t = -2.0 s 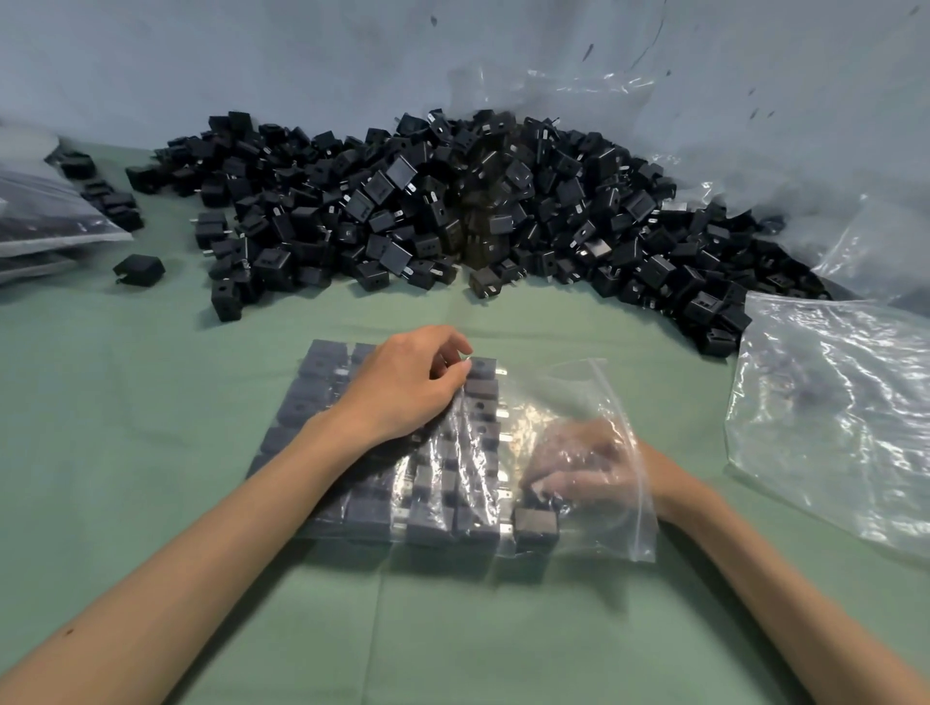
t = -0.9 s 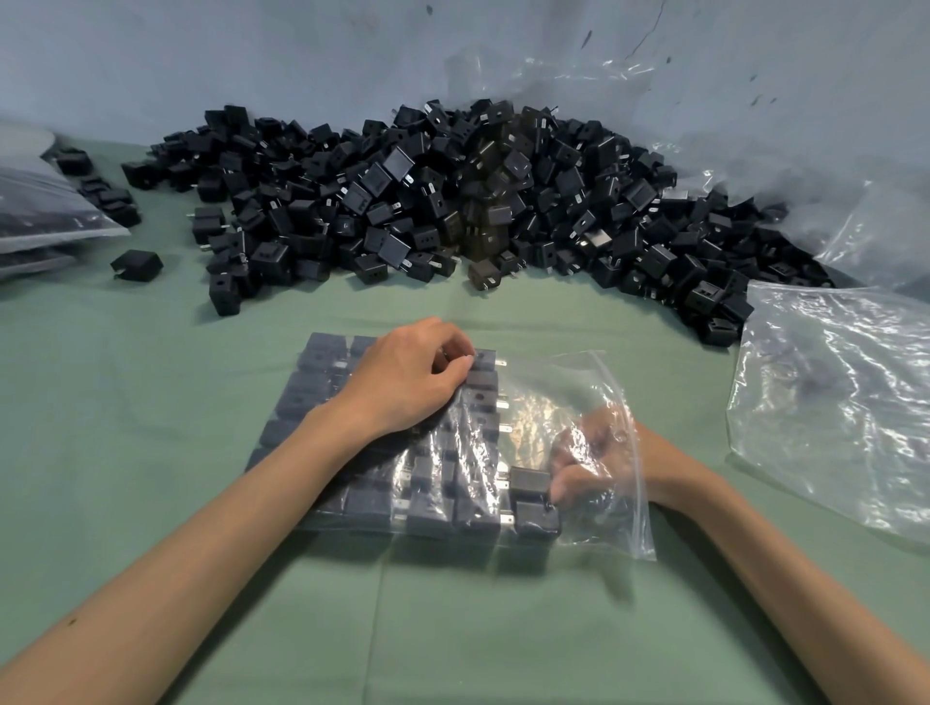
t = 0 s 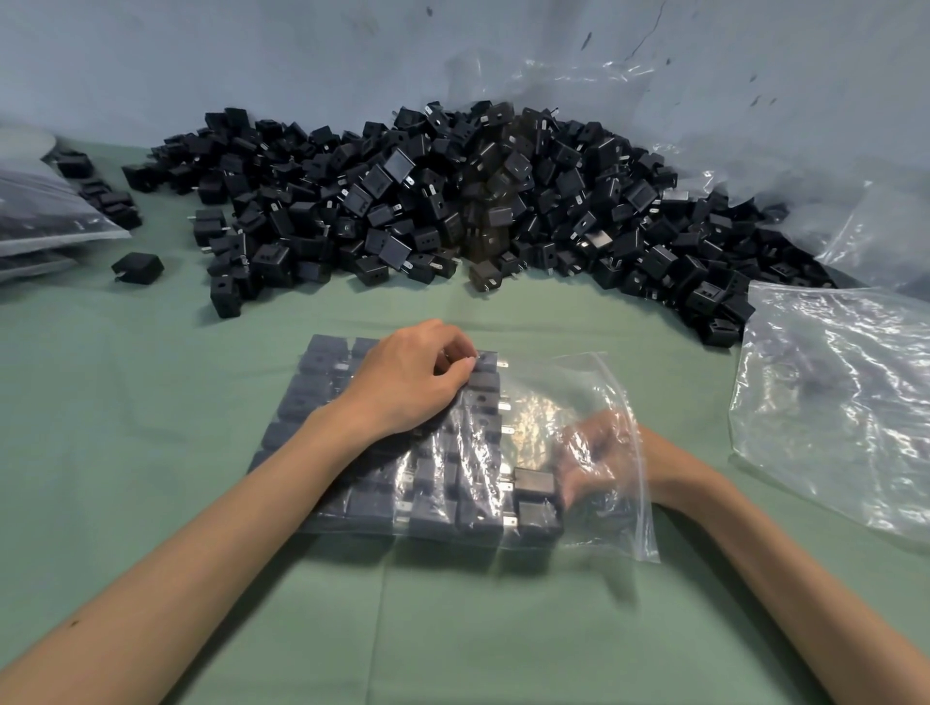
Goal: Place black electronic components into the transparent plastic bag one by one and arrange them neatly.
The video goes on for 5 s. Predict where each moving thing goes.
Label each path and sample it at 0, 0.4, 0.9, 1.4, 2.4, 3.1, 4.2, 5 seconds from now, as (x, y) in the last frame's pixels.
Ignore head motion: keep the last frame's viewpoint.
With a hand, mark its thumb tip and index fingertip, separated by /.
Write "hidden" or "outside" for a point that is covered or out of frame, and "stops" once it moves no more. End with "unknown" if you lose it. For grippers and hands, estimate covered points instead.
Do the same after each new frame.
black plug adapter: (394, 251) (394, 251) (395, 256) (392, 255) (577, 363) (590, 437) (530, 457) (532, 457)
left hand: (470, 355)/(471, 358) (458, 317)/(460, 304) (407, 273)/(388, 235) (410, 276)/(407, 254) (562, 341)/(573, 344) (433, 307)/(443, 302) (446, 317)/(453, 313) (449, 321)/(457, 326)
right hand: (550, 476)/(551, 479) (553, 469)/(558, 476) (550, 457)/(553, 458) (558, 445)/(561, 451) (542, 378)/(561, 323) (576, 439)/(550, 414) (551, 452)/(550, 443) (571, 383)/(599, 427)

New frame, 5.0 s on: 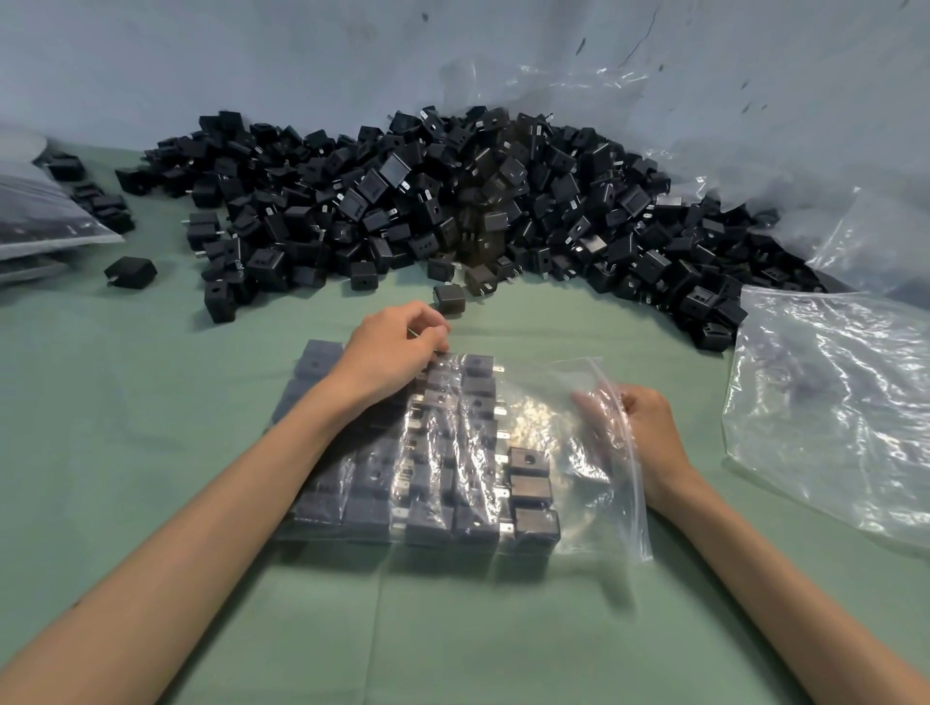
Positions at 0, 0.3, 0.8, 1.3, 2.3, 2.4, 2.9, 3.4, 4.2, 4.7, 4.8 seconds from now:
black plug adapter: (449, 298) (449, 298) (449, 294) (478, 284) (659, 345) (681, 386) (546, 423) (527, 435) stops
black plug adapter: (481, 281) (481, 281) (481, 281) (481, 281) (481, 281) (481, 281) (481, 281) (481, 279) (506, 311) (572, 361) (605, 335)
left hand: (445, 326)/(453, 331) (448, 300)/(454, 304) (467, 308)/(468, 303) (510, 296)/(488, 263) (538, 334)/(522, 319) (488, 326)/(486, 327) (469, 329)/(474, 340) (489, 287)/(489, 278) (539, 315)/(516, 301) (598, 316)/(564, 360) (566, 304)/(548, 350)
right hand: (566, 388)/(594, 432) (566, 391)/(592, 432) (566, 389)/(583, 434) (567, 392)/(584, 429) (630, 324)/(637, 345) (640, 358)/(671, 390) (528, 418)/(517, 414) (528, 438)/(531, 421) (631, 365)/(614, 357) (557, 366)/(559, 334) (592, 338)/(589, 301)

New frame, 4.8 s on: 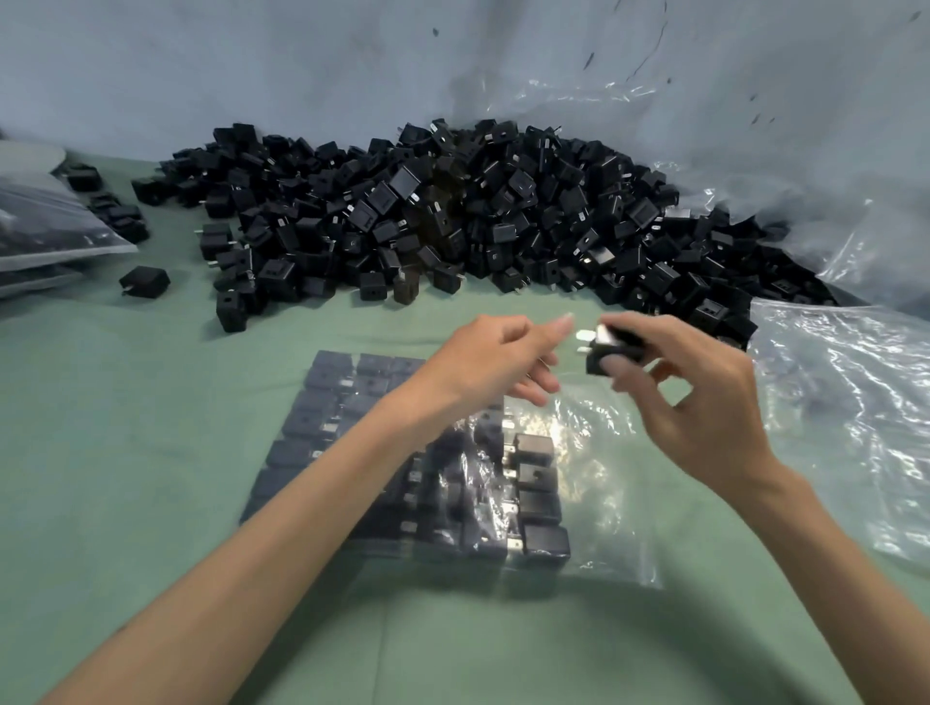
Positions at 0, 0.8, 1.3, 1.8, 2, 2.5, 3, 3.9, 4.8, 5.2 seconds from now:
black plug adapter: (615, 350) (546, 418) (533, 426) stops
black plug adapter: (405, 286) (405, 286) (405, 286) (405, 286) (405, 286) (398, 280) (525, 344) (601, 371) (641, 399) (581, 399)
left hand: (575, 319)/(556, 363) (499, 346)/(497, 362) (499, 349)/(496, 367) (500, 350)/(496, 367) (506, 347)/(502, 365) (406, 294)/(407, 267) (545, 340)/(533, 334) (578, 340)/(559, 350) (493, 341)/(496, 352) (495, 341)/(497, 353)
right hand: (602, 354)/(599, 316) (542, 429)/(526, 398) (539, 419)/(533, 410) (561, 414)/(549, 413) (570, 410)/(563, 416) (570, 405)/(564, 414) (631, 387)/(621, 392) (565, 379)/(585, 352) (599, 418)/(616, 405) (556, 412)/(552, 373)

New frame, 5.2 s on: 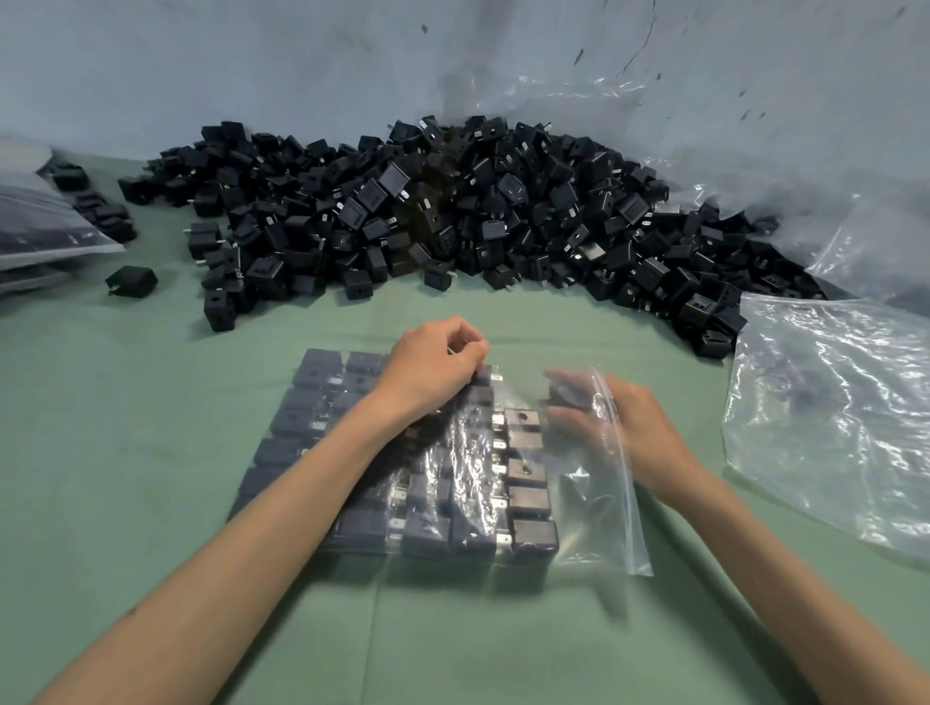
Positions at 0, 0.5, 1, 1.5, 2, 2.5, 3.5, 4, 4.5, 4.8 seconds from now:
black plug adapter: (570, 394) (545, 391) (526, 395) stops
black plug adapter: (356, 283) (356, 283) (356, 283) (356, 283) (356, 283) (356, 283) (356, 283) (351, 279) (385, 265) (485, 323)
left hand: (484, 337)/(487, 350) (486, 338)/(489, 349) (486, 340)/(489, 353) (487, 344)/(488, 353) (487, 346)/(487, 353) (487, 346)/(488, 353) (477, 340)/(481, 351) (376, 298)/(374, 275) (404, 264)/(391, 251) (503, 324)/(483, 321)
right hand: (545, 407)/(542, 369) (556, 392)/(549, 371) (550, 397)/(531, 378) (542, 408)/(529, 386) (555, 400)/(535, 400) (527, 387)/(506, 382) (538, 399)/(528, 388) (568, 385)/(551, 386) (579, 387)/(571, 386) (599, 370)/(590, 377)

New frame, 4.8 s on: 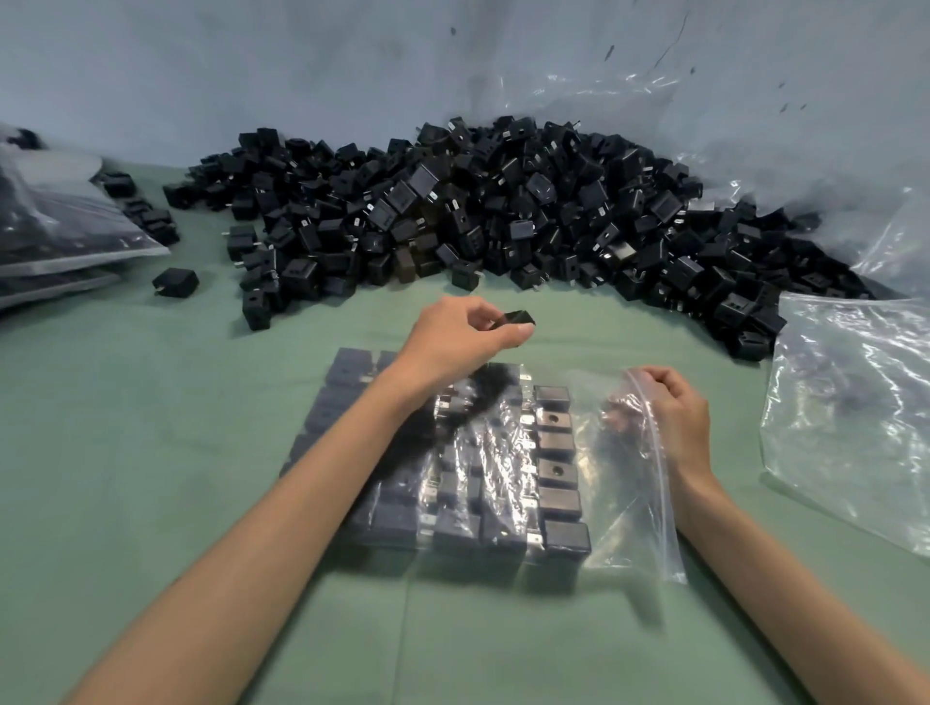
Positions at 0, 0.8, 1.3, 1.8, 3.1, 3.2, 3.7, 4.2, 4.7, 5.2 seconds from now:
black plug adapter: (516, 323) (587, 375) (665, 366) (658, 414) (610, 403) (609, 402) (598, 386) (585, 382) (579, 378) (577, 374)
left hand: (533, 324)/(512, 321) (611, 349)/(575, 363) (476, 305)/(484, 326) (493, 327)/(492, 338) (537, 370)/(534, 376) (548, 373)/(542, 379) (559, 380)/(538, 378) (562, 380)/(543, 353) (562, 381)/(552, 354) (572, 365)/(572, 356)
right hand: (630, 371)/(621, 379) (563, 391)/(567, 352) (650, 347)/(649, 360) (636, 438)/(615, 426) (582, 399)/(567, 395) (582, 401)/(566, 391) (585, 392)/(578, 381) (582, 377)/(576, 385) (573, 386)/(572, 374) (584, 374)/(583, 362)

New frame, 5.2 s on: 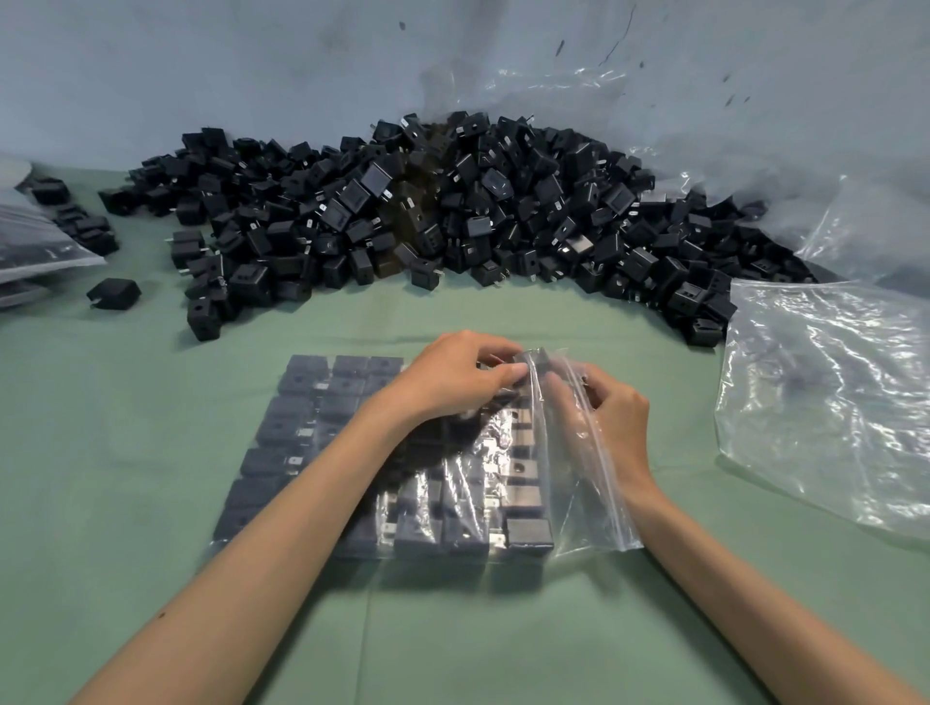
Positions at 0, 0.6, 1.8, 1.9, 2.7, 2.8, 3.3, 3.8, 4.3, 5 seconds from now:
black plug adapter: (535, 369) hidden hidden hidden (499, 370) (499, 370) hidden hidden hidden hidden
black plug adapter: (424, 276) (424, 276) (424, 276) (424, 276) (446, 276) (468, 289) (536, 390) (630, 444) (559, 495) (565, 523)
left hand: (530, 361)/(531, 351) (557, 344)/(536, 374) (559, 350)/(553, 369) (557, 345)/(555, 361) (456, 280)/(458, 276) (491, 292)/(477, 263) (572, 400)/(544, 324) (523, 359)/(514, 339) (520, 367)/(516, 351) (520, 372)/(518, 357)
right hand: (543, 369)/(542, 357) (535, 390)/(533, 394) (533, 388)/(518, 382) (528, 390)/(510, 393) (505, 412)/(485, 397) (509, 417)/(488, 394) (581, 416)/(552, 340) (628, 459)/(600, 427) (565, 471)/(550, 502) (587, 512)/(570, 501)

